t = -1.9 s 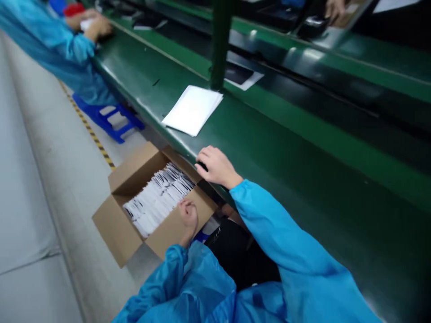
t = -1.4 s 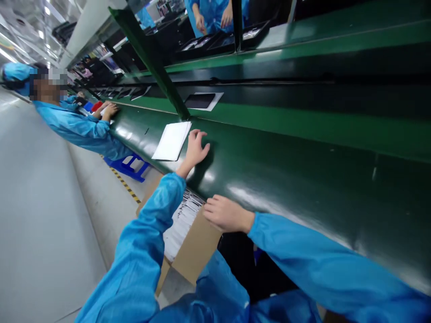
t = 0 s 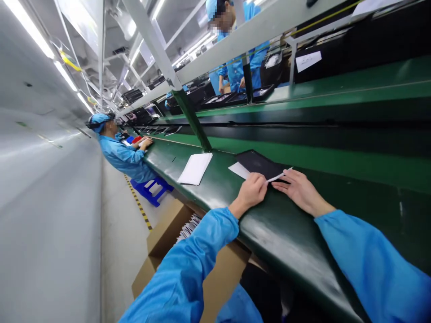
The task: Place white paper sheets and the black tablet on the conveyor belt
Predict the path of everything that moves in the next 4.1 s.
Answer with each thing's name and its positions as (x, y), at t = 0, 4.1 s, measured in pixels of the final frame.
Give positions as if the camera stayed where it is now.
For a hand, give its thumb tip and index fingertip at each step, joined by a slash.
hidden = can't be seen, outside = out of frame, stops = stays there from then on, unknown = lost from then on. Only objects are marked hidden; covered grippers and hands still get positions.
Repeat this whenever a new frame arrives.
black tablet: (259, 164) (352, 167)
white paper sleeve: (248, 172) (260, 186)
left hand: (266, 183)/(267, 186) (298, 225)/(299, 211)
right hand: (280, 171)/(287, 173) outside

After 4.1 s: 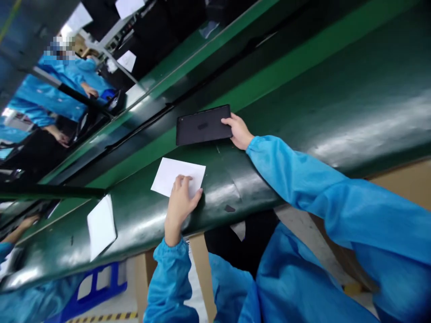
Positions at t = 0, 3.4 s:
white paper sleeve: (178, 179) (163, 169)
left hand: (196, 190)/(191, 181) (178, 163)/(179, 168)
right hand: (218, 121)/(219, 117) (216, 119)/(216, 125)

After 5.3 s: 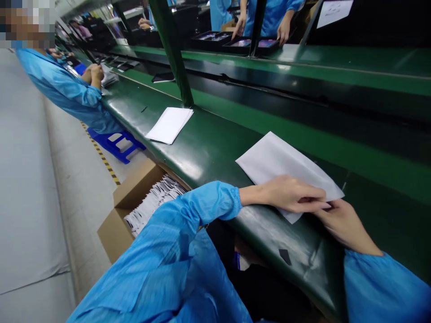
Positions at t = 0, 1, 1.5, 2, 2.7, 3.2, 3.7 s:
white paper sleeve: (286, 172) (306, 160) (302, 162) (274, 175) (204, 146) hidden hidden
left hand: (327, 204)/(307, 207) (297, 195)/(307, 186) (291, 184)/(297, 190) (249, 197)/(261, 190) (194, 166)/(199, 155) (298, 269)/(335, 251) outside
right hand: (298, 200)/(309, 201) (327, 187)/(329, 182) (332, 185)/(343, 180) (268, 205)/(269, 208) (242, 245)/(235, 239) outside outside

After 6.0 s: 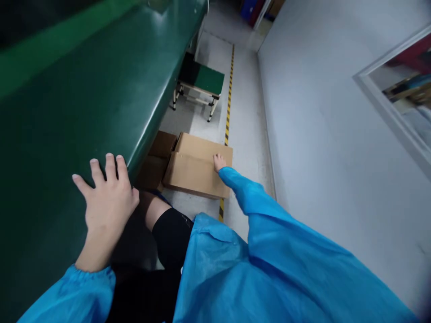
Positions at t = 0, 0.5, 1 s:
left hand: (135, 184)/(123, 148) (132, 185)/(121, 151) (126, 185)/(134, 181)

